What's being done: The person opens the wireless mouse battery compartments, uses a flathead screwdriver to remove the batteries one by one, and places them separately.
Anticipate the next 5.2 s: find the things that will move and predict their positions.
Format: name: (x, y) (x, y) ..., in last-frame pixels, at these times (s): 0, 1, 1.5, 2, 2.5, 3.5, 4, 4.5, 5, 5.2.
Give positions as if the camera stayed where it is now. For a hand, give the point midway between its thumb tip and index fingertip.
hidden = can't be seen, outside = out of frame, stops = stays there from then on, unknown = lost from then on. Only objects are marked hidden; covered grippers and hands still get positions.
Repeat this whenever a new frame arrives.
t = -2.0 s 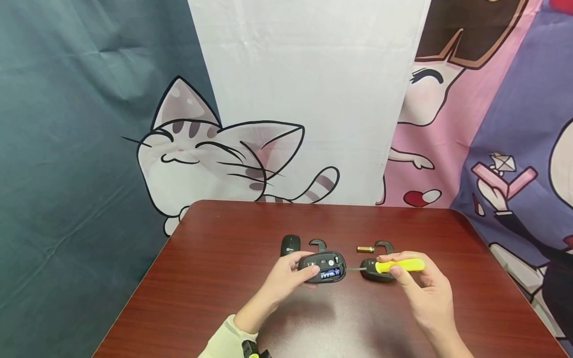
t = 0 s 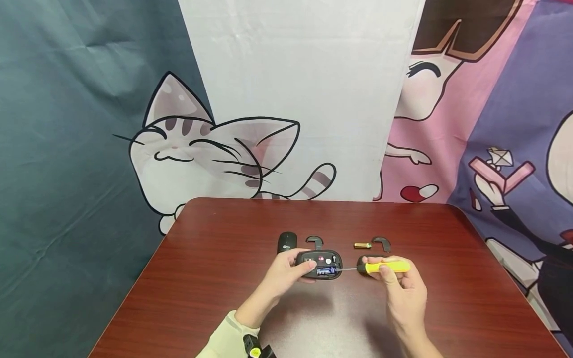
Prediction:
yellow-handled screwdriver: (376, 267) (370, 266) (373, 264) (379, 261) (373, 254) (404, 253) (419, 258) (424, 263) (423, 268) (423, 269)
left hand: (317, 262) (312, 261) (314, 264) (314, 269) stops
right hand: (381, 264) (384, 261) (386, 259) (393, 256) (380, 260) (410, 259) (425, 266) (429, 270) (427, 277) (426, 276)

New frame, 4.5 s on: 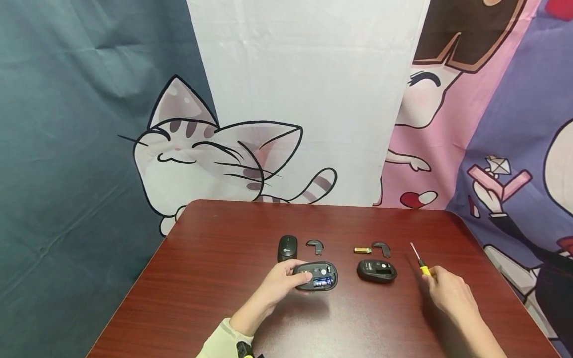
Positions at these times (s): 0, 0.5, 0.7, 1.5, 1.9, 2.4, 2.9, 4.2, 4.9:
yellow-handled screwdriver: (424, 267) (423, 272) (423, 273) (419, 276) stops
right hand: (429, 275) (426, 281) (426, 281) (423, 285) (421, 287) (424, 275) (412, 266) (379, 274) (364, 280)

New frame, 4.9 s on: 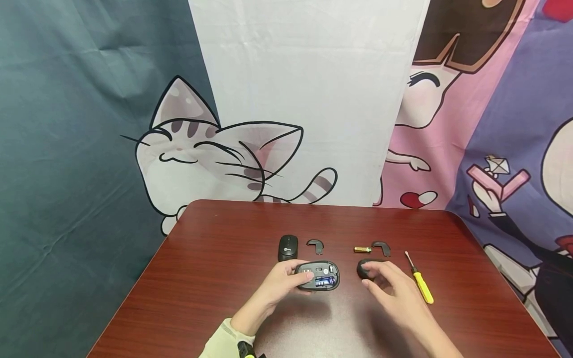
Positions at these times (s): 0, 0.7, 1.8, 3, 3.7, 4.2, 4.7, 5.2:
blue battery: (325, 281) (325, 282) (327, 282) (330, 284) (333, 282) (341, 271) (343, 255) (338, 247)
right hand: (364, 278) (350, 282) (340, 287) (338, 289) (342, 285) (350, 274) (352, 257) (346, 249)

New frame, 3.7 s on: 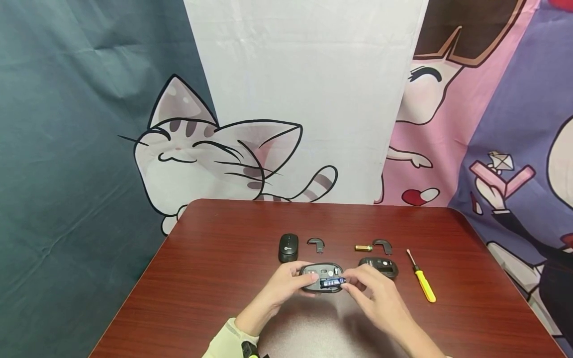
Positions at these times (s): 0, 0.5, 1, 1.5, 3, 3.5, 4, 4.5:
blue battery: (333, 282) (341, 271) (343, 255) (338, 246) (335, 245) stops
right hand: (342, 286) (350, 274) (352, 256) (346, 248) stops

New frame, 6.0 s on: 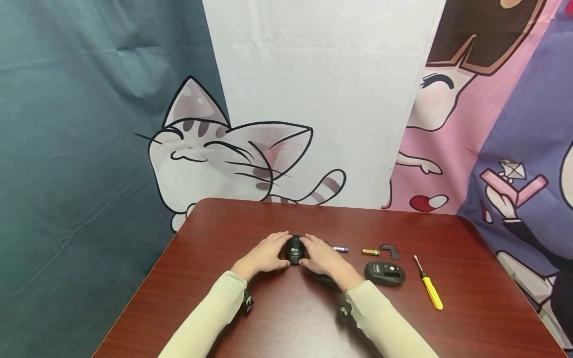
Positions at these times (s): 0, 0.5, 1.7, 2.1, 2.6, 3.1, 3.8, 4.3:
black wireless mouse: (295, 250) (293, 249) (299, 243) (312, 251) (326, 265) (335, 284) (337, 288) (339, 288)
black battery cover: hidden hidden hidden hidden (328, 250) (338, 269) (340, 273) (342, 273)
left hand: (290, 250) (290, 251) (296, 245) (308, 246) (323, 257) (333, 275) (335, 281) (336, 281)
right hand: (299, 252) (297, 253) (303, 244) (315, 250) (330, 261) (339, 280) (341, 283) (343, 285)

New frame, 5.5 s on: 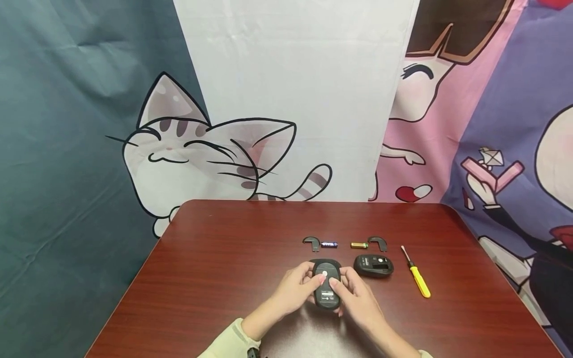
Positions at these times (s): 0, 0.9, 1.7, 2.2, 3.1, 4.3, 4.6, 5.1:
black wireless mouse: (327, 285) (325, 283) (327, 283) (325, 285) (319, 285) (295, 285) (289, 286) (283, 288)
black battery cover: (329, 270) (329, 267) (330, 265) (329, 266) (323, 262) (299, 236) (294, 235) (285, 236)
left hand: (324, 277) (320, 268) (326, 276) (324, 279) (317, 277) (294, 277) (289, 277) (282, 279)
right hand: (330, 280) (328, 279) (333, 275) (329, 271) (328, 269) (303, 241) (297, 239) (287, 240)

